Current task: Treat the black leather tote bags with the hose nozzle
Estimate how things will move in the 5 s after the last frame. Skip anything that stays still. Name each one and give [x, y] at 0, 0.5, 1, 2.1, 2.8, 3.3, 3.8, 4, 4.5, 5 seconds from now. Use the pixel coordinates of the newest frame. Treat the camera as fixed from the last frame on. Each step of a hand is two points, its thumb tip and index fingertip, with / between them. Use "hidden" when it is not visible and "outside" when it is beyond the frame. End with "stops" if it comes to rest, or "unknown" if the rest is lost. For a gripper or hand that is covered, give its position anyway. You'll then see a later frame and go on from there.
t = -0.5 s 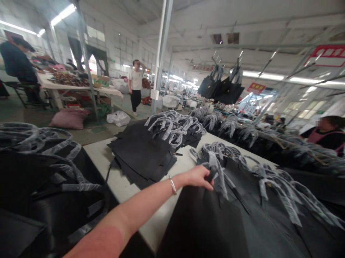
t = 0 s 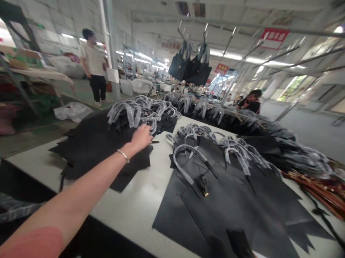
black hose nozzle: hidden [234, 233] [228, 226] [232, 241] [219, 245] outside outside outside [195, 257] [210, 255]
black leather tote bag panel: [208, 215] [211, 215] [234, 221] [228, 233] [241, 251] [237, 243] [233, 245] [234, 247] [233, 245] [232, 243]
left hand: [153, 139]/[154, 134] [205, 189]/[205, 192] [216, 224]/[215, 203] [190, 197]/[192, 205] [198, 217]/[200, 218] [195, 228]/[201, 212] [194, 224]/[201, 209] [195, 225]/[201, 208] [197, 226]/[201, 208] [195, 223]/[201, 208]

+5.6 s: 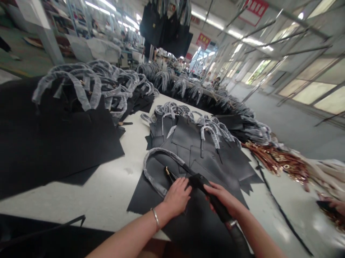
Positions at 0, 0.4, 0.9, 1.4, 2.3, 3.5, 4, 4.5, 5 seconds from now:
black hose nozzle: [206, 189] [209, 176] [208, 174] [208, 178] [257, 224] outside outside [231, 219] [209, 204]
black leather tote bag panel: [197, 219] [198, 208] [198, 203] [199, 202] [201, 218] [224, 185] [233, 235] [193, 233] [190, 227]
left hand: [190, 196]/[192, 187] [188, 198]/[192, 190] [184, 199]/[192, 191] [190, 181]/[193, 174] [190, 179]/[191, 174] [209, 159]/[207, 155] [205, 191]/[207, 196] [169, 202]/[172, 206] [179, 197]/[183, 190]
right hand: [204, 183]/[203, 186] [208, 170]/[209, 173] [206, 167]/[206, 170] [206, 169]/[206, 172] [253, 209]/[251, 213] outside outside/[306, 257] [229, 220]/[224, 205] [208, 200]/[204, 200]

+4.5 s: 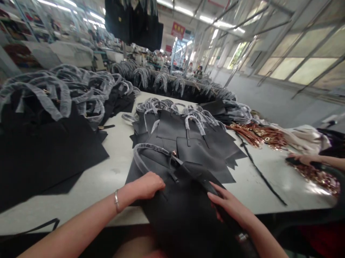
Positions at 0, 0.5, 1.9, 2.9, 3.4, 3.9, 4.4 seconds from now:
black hose nozzle: [212, 192] [193, 184] [170, 198] [150, 223] [157, 214] [194, 170] [187, 158]
black leather tote bag panel: [181, 211] [180, 208] [183, 203] [186, 199] [184, 194] [179, 201] [177, 192]
left hand: [157, 190]/[160, 194] [168, 185]/[171, 178] [162, 184]/[168, 174] [163, 184]/[168, 176] [163, 183]/[168, 176] [165, 186]/[171, 179] [165, 185]/[171, 179]
right hand: [209, 192]/[208, 182] [191, 181]/[189, 182] [173, 204]/[172, 194] [148, 231]/[145, 213] [163, 221]/[161, 204] [192, 167]/[195, 169] [186, 154]/[188, 157]

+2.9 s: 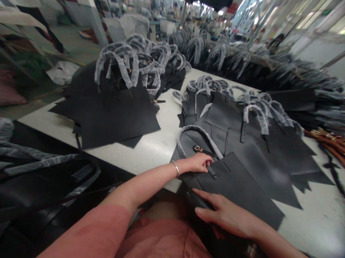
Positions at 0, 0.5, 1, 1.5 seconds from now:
black hose nozzle: [198, 203] [206, 199] [253, 173] [243, 155]
black leather tote bag panel: [232, 197] [230, 191] [223, 195] [223, 186]
right hand: [198, 209]/[191, 191] [217, 211]/[208, 191] [253, 169]/[253, 172] [244, 151]/[245, 155]

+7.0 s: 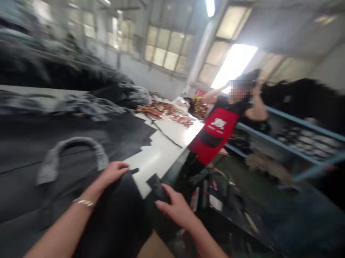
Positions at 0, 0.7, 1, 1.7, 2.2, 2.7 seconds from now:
black hose nozzle: [159, 189] [133, 174] [133, 173] [130, 186] [115, 191] [115, 185]
black leather tote bag panel: [102, 222] [93, 232] [97, 232] [88, 247] [80, 250] [81, 244]
left hand: [136, 172]/[137, 171] [118, 180]/[124, 168] [117, 180]/[124, 167] [97, 184]/[89, 181] [94, 189]/[94, 193] [93, 188]/[91, 191]
right hand: [156, 206]/[158, 188] [132, 179]/[134, 172] [134, 179]/[135, 172] [131, 194]/[133, 182] [114, 200]/[117, 188] [112, 192]/[118, 180]

